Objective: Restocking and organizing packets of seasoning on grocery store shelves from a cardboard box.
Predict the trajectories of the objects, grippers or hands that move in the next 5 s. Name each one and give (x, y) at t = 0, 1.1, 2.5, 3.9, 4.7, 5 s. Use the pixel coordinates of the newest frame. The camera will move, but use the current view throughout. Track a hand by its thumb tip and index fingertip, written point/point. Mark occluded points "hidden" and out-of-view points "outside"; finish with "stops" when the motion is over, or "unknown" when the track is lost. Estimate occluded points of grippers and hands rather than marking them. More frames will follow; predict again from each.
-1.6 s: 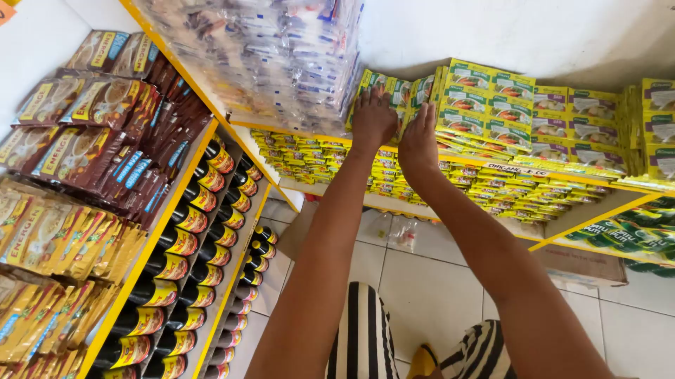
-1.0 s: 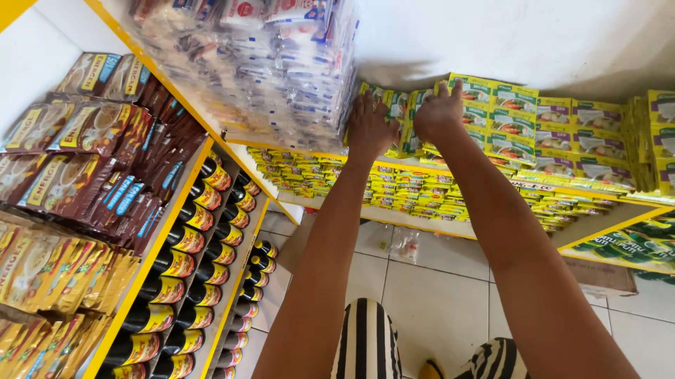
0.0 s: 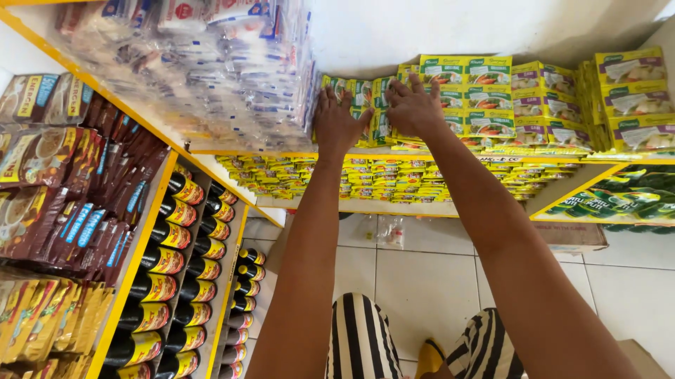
green-yellow Knorr Original sachet strip: (367, 103) (353, 110) (348, 88) (468, 275) (511, 318) (501, 334)
left hand: (372, 112)/(347, 91) (418, 145)/(415, 120) (343, 101)/(334, 108) (393, 203)/(391, 201) (471, 294)/(470, 250) (462, 273)/(463, 233)
right hand: (390, 111)/(388, 88) (507, 165)/(527, 124) (466, 141)/(464, 111) (547, 240)/(556, 242) (569, 293)/(561, 269) (557, 295)/(570, 285)

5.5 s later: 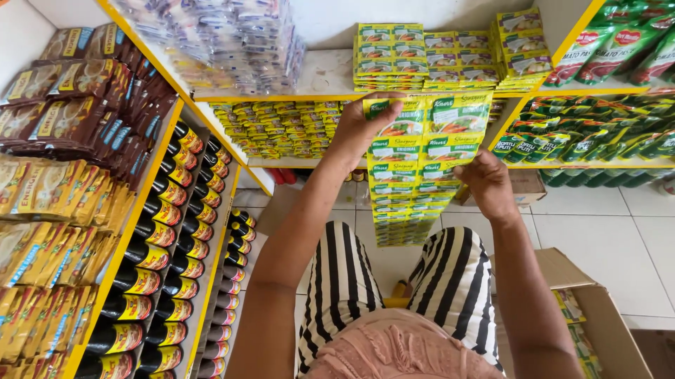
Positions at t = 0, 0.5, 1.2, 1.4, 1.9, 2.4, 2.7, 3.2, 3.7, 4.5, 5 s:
green-yellow Knorr Original sachet strip: (420, 163) (414, 174) (427, 178) (415, 165) (409, 168) (421, 175) (407, 171) (413, 173) (419, 164) (445, 144) (429, 185)
left hand: (399, 108)/(404, 100) (380, 112)/(372, 100) (443, 142)/(431, 131) (435, 119)/(418, 110) (419, 103)/(416, 87) (413, 197)/(425, 174) (390, 116)/(395, 98) (411, 198)/(424, 177) (389, 153)/(391, 145) (388, 179)/(402, 180) (399, 177)/(408, 166)
right hand: (456, 170)/(455, 154) (455, 164)/(464, 160) (478, 156)/(492, 133) (450, 180)/(448, 168) (439, 165)/(426, 165) (464, 151)/(450, 152) (438, 161)/(433, 157) (473, 137)/(451, 139) (461, 140)/(461, 126) (494, 118)/(489, 98) (474, 159)/(467, 151)

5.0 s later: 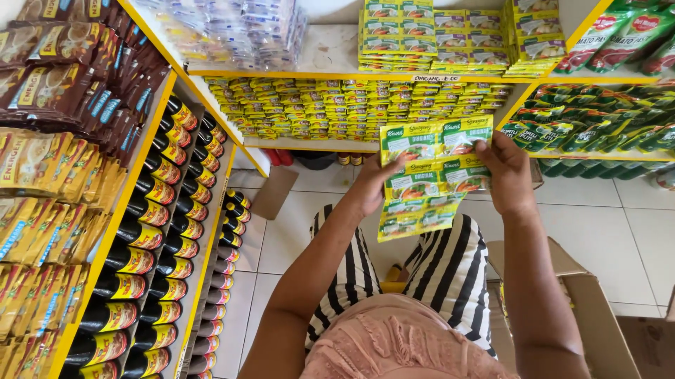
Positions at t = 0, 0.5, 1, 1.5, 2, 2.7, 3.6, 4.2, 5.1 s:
green-yellow Knorr Original sachet strip: (432, 168) (427, 171) (409, 168) (388, 171) (354, 137) (322, 57) (329, 45) (333, 28) (334, 27)
left hand: (402, 159)/(411, 148) (387, 147)/(392, 136) (332, 173)/(377, 177) (360, 171)/(368, 164) (316, 149)/(328, 142) (294, 68)/(295, 59) (325, 84)/(320, 84) (312, 65)/(309, 68) (325, 62)/(324, 65)
right hand: (481, 143)/(473, 134) (462, 155)/(459, 143) (451, 157)/(441, 150) (460, 166)/(455, 150) (394, 124)/(394, 114) (357, 73)/(355, 69) (350, 93)/(358, 76) (352, 96)/(349, 64) (341, 96)/(351, 63)

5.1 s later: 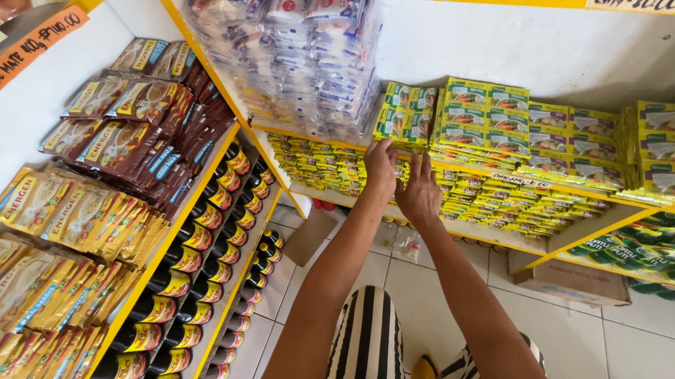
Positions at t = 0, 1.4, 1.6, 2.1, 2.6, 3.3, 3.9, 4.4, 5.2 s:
purple-yellow Knorr Gabi sachet strip: outside outside outside outside outside outside outside (585, 347) (555, 245)
left hand: (388, 138)/(386, 139) outside outside outside outside outside outside (633, 300)/(605, 265) (579, 202)/(577, 201)
right hand: (398, 181)/(416, 151) outside outside outside outside outside outside (647, 298)/(658, 280) (523, 315)/(516, 300)

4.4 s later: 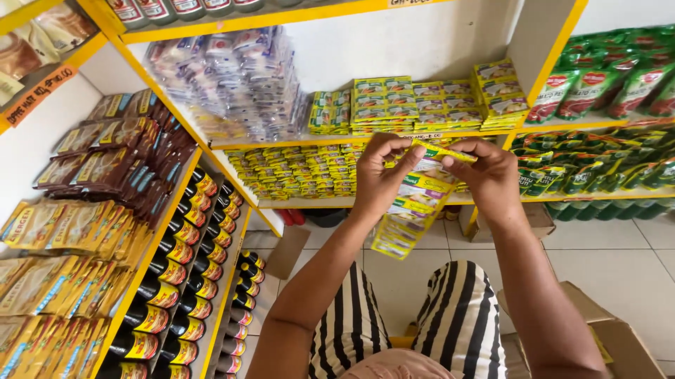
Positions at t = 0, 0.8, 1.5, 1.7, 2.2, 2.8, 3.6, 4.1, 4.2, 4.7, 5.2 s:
purple-yellow Knorr Gabi sachet strip: (420, 195) (401, 152) (404, 206) (408, 217) (405, 220) (396, 208) (403, 213) (404, 211) (404, 210) (406, 210) (404, 221)
left hand: (420, 153)/(410, 145) (373, 109)/(382, 114) (375, 168)/(389, 169) (391, 189)/(406, 191) (395, 191)/(400, 175) (372, 176)/(384, 170) (384, 184)/(391, 170) (389, 189)/(391, 173) (389, 190)/(391, 178) (379, 185)/(390, 184) (392, 200)/(398, 197)
right hand: (445, 160)/(448, 150) (427, 225)/(424, 219) (436, 225)/(428, 217) (442, 211)/(429, 201) (428, 198)/(424, 193) (429, 219)/(418, 203) (433, 204)/(433, 188) (420, 211)/(428, 175) (418, 210)/(424, 181) (426, 220)/(438, 183) (420, 246)/(418, 233)

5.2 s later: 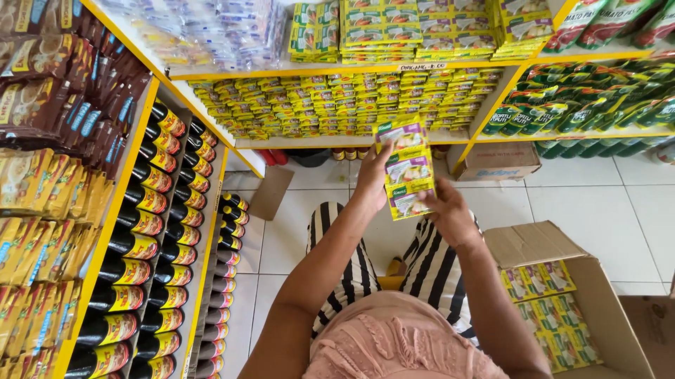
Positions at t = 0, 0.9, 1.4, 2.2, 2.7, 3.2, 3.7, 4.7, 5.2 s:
purple-yellow Knorr Gabi sachet strip: (407, 168) (523, 6) outside outside hidden hidden hidden hidden hidden
green-yellow Knorr Original sachet strip: (559, 332) (559, 332) (559, 332) (559, 332) (559, 332) (559, 332) (582, 309) (658, 135) outside
left hand: (392, 142)/(397, 137) outside outside (532, 61)/(522, 46) (561, 261)/(557, 267) (512, 263)/(498, 270) (517, 294)/(513, 289) (534, 231)/(575, 172) (489, 74)/(494, 62)
right hand: (421, 193)/(418, 179) (540, 46)/(535, 49) (553, 36)/(553, 41) (546, 113)/(544, 112) (598, 277)/(592, 274) (498, 306)/(504, 296) (508, 306)/(510, 304) outside unknown

